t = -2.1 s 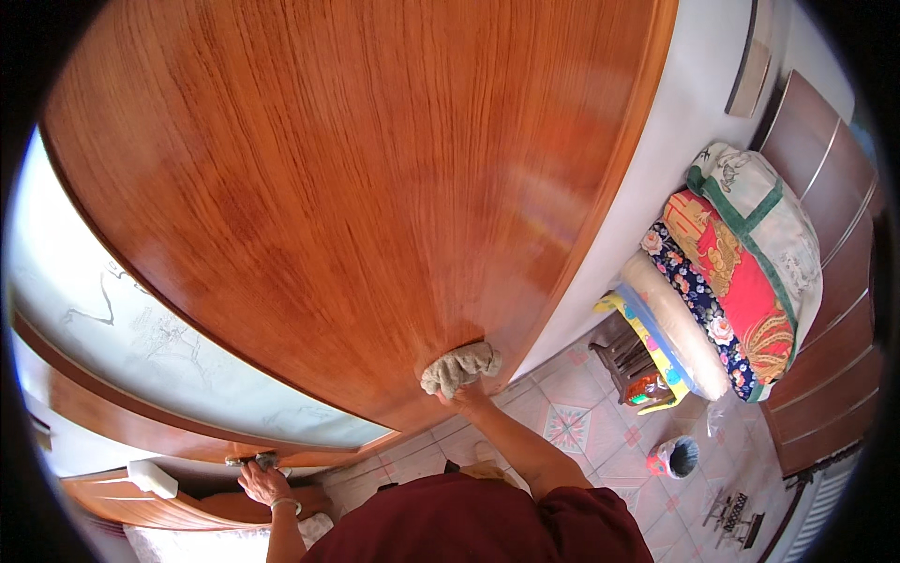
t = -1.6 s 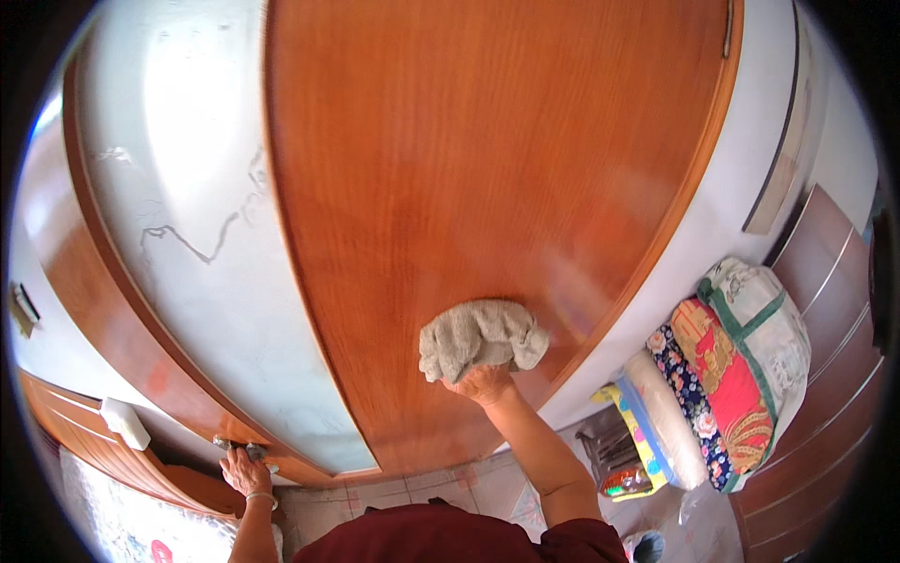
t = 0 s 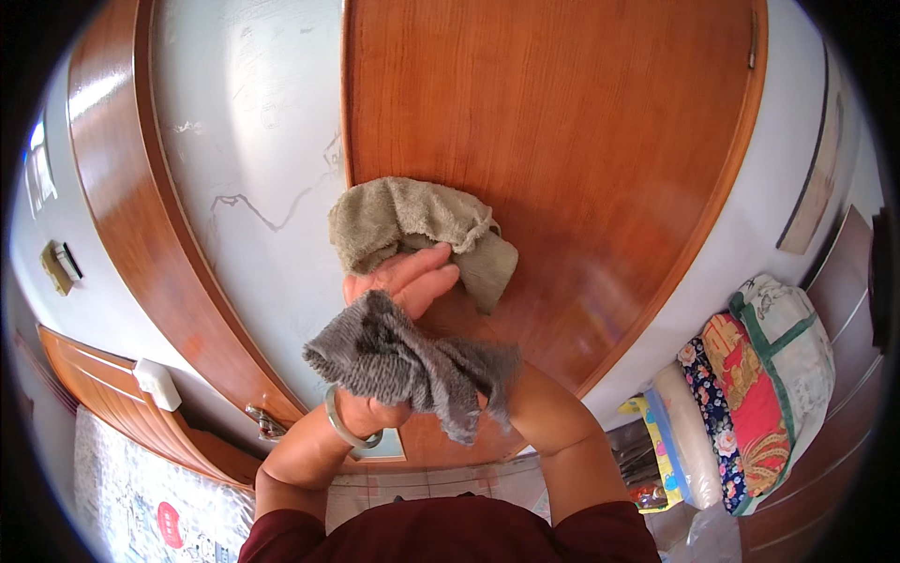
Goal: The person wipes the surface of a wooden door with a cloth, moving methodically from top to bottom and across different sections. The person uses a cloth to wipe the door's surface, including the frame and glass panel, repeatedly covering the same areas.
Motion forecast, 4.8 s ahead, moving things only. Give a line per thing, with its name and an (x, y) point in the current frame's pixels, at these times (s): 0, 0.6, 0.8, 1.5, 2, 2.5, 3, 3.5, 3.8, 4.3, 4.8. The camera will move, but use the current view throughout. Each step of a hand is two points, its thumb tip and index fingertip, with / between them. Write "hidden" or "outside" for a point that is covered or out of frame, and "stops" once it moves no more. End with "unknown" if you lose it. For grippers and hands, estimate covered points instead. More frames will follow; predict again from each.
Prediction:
olive-beige cloth: (415, 222) (420, 221) (447, 229) (412, 249) (619, 241) (656, 246) (440, 175) (656, 139) (712, 161) (633, 269) (612, 298)
gray cloth: (408, 366) (474, 369) (493, 387) (585, 436) (624, 443) (623, 434) (628, 410) (642, 406) (644, 383) (600, 388) (609, 386)
left hand: (430, 354)/(443, 267) (465, 311)/(427, 234) (462, 334)/(422, 233) (398, 229)/(342, 180) (625, 242)/(623, 204) (657, 267)/(676, 239) (434, 150)/(384, 106) (659, 130)/(663, 96) (717, 163)/(723, 128) (655, 291)/(656, 269) (640, 311)/(633, 292)
right hand: (382, 299)/(386, 277) (456, 330)/(451, 290) (462, 362)/(463, 328) (568, 430)/(568, 407) (600, 452)/(611, 414) (616, 408)/(613, 394) (617, 406)/(611, 389) (636, 394)/(632, 382) (630, 389)/(629, 363) (593, 380)/(591, 368) (604, 373)/(601, 365)

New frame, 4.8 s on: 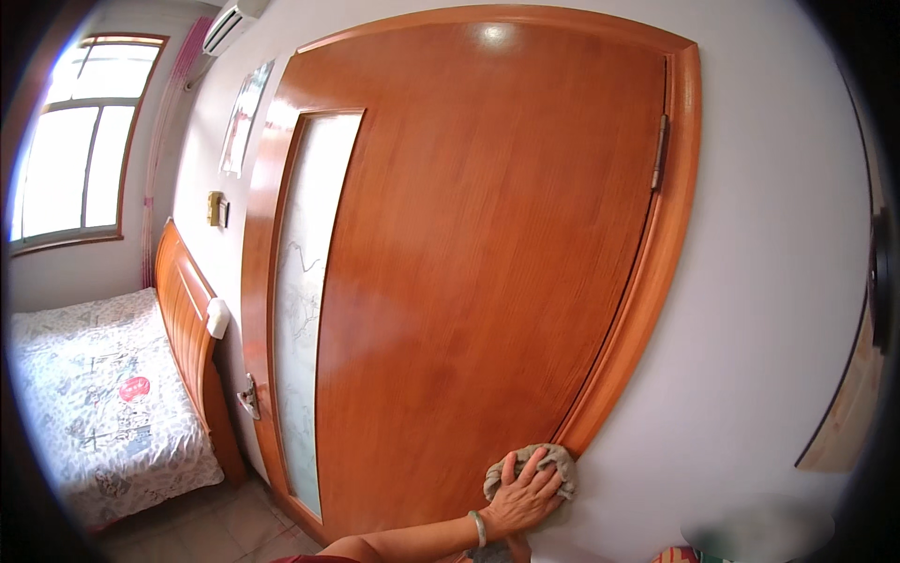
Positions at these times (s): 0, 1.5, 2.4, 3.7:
olive-beige cloth: (532, 470) (700, 154) (627, 373) (509, 408)
gray cloth: (489, 555) (480, 537) outside outside
left hand: (560, 499)/(559, 475) (718, 110)/(708, 80) (631, 401)/(655, 370) (526, 438)/(519, 399)
right hand: (493, 540)/(493, 531) (486, 517)/(491, 503) (493, 553)/(497, 542) outside

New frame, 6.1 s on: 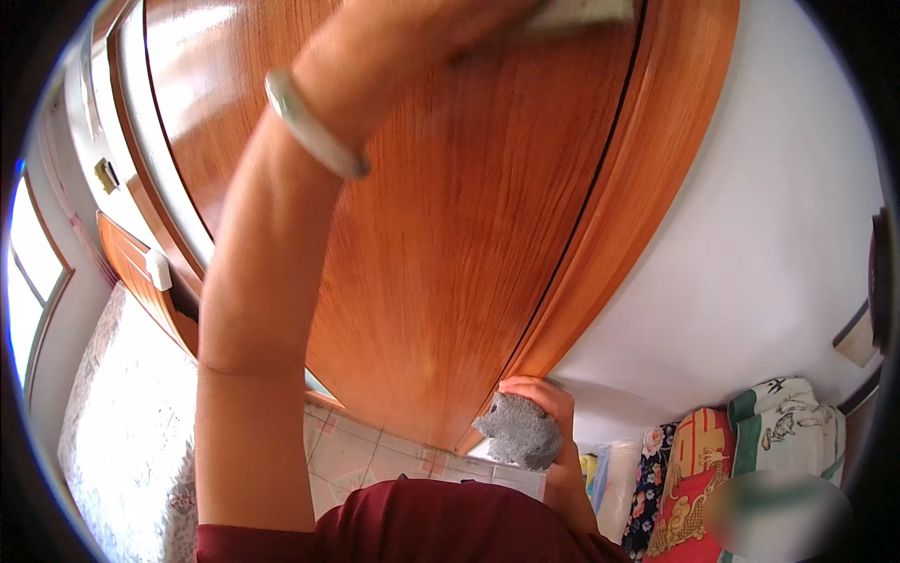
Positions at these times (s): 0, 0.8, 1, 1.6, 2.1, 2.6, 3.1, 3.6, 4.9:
olive-beige cloth: (570, 14) (410, 369) (406, 341) outside hidden hidden outside (341, 268) hidden
gray cloth: (519, 431) (515, 423) (516, 420) (506, 404) (500, 388) (509, 388) hidden hidden hidden
left hand: outside (435, 387)/(430, 357) (434, 360)/(425, 327) outside unknown
right hand: (501, 411)/(500, 390) (511, 397)/(502, 383) (507, 395)/(499, 380) (505, 386)/(491, 374) (501, 392)/(493, 381) (521, 377)/(511, 391) (614, 405)/(605, 400) (576, 319)/(597, 315) (664, 266)/(692, 276)

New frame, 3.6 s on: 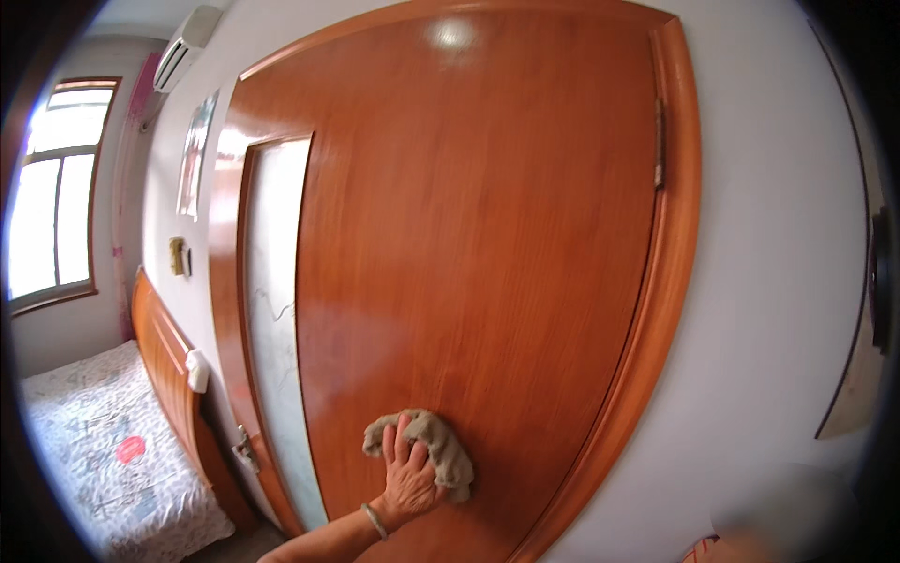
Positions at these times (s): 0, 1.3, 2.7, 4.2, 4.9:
olive-beige cloth: (425, 445) (440, 64) (354, 508) (404, 386) (541, 113)
gray cloth: hidden hidden (570, 550) (528, 551) (532, 543)
left hand: (454, 476)/(448, 437) (469, 36)/(453, 11) (357, 506)/(338, 497) (450, 394)/(418, 359) (584, 85)/(543, 59)
right hand: (592, 485)/(606, 482) (656, 447)/(675, 448) (582, 525)/(595, 523) (561, 532)/(559, 527) (549, 529)/(543, 525)

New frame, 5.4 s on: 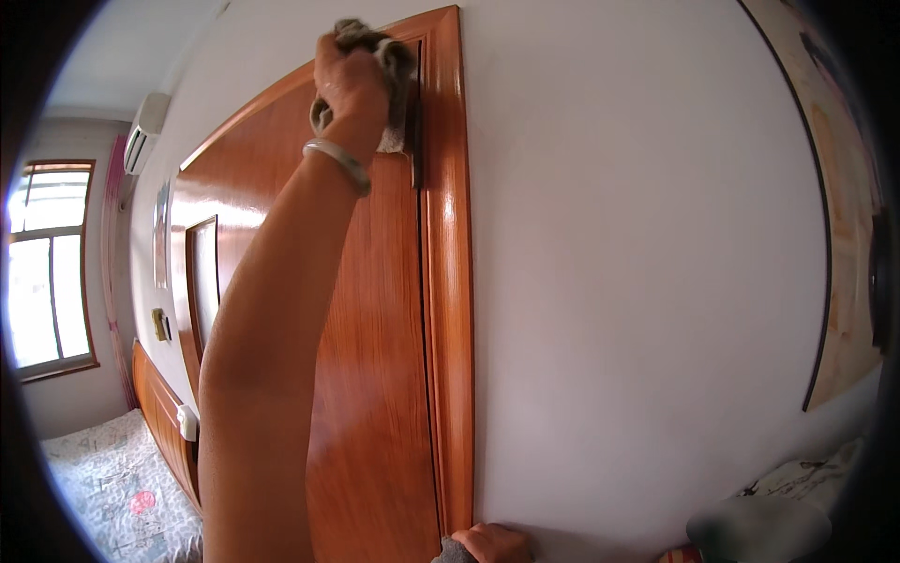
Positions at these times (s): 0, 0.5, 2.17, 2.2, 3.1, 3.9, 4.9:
olive-beige cloth: (368, 82) (423, 68) (435, 490) (434, 499) outside (426, 337) (312, 284)
gray cloth: (451, 552) hidden outside outside outside outside outside
left hand: (370, 48)/(373, 33) (441, 40)/(447, 24) (471, 510)/(462, 486) (472, 518)/(463, 494) outside (486, 336)/(461, 291) (333, 263)/(317, 232)
right hand: (461, 548)/(460, 541) (457, 558)/(467, 547) outside/(537, 556) outside/(544, 555) (554, 560)/(559, 554) outside (461, 547)/(466, 541)

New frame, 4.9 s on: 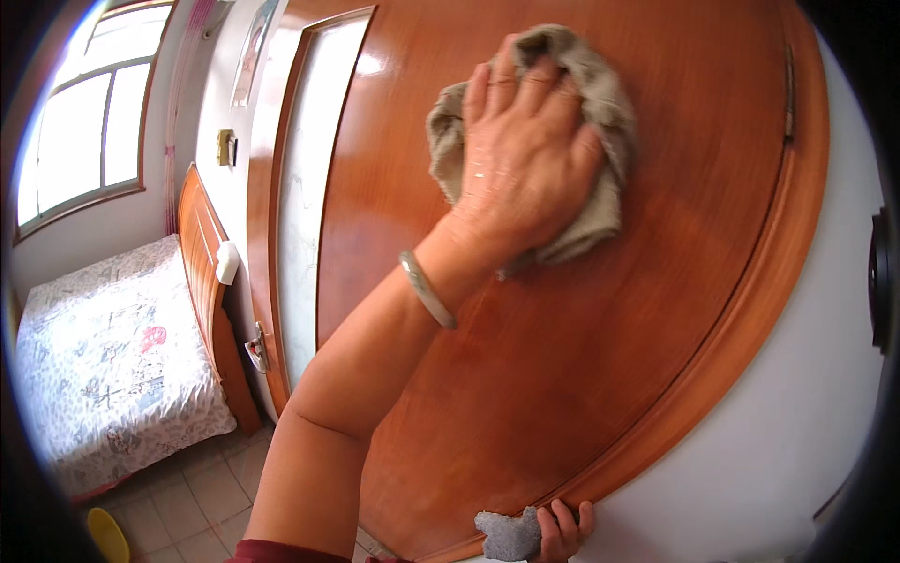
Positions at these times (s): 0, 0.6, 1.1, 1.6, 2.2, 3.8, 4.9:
olive-beige cloth: (534, 144) (332, 323) (338, 385) (494, 341) (594, 432) (331, 449) (506, 493)
gray cloth: (509, 535) (510, 535) (515, 557) outside outside outside outside
left hand: (589, 131)/(573, 77) (331, 327)/(322, 304) (320, 367)/(314, 360) (505, 347)/(478, 296) (636, 468)/(634, 442) (322, 431)/(330, 426) (532, 511)/(515, 479)
right hand: (529, 513)/(542, 511) (527, 523)/(556, 511) (530, 534)/(536, 527) outside outside outside/(457, 554) outside

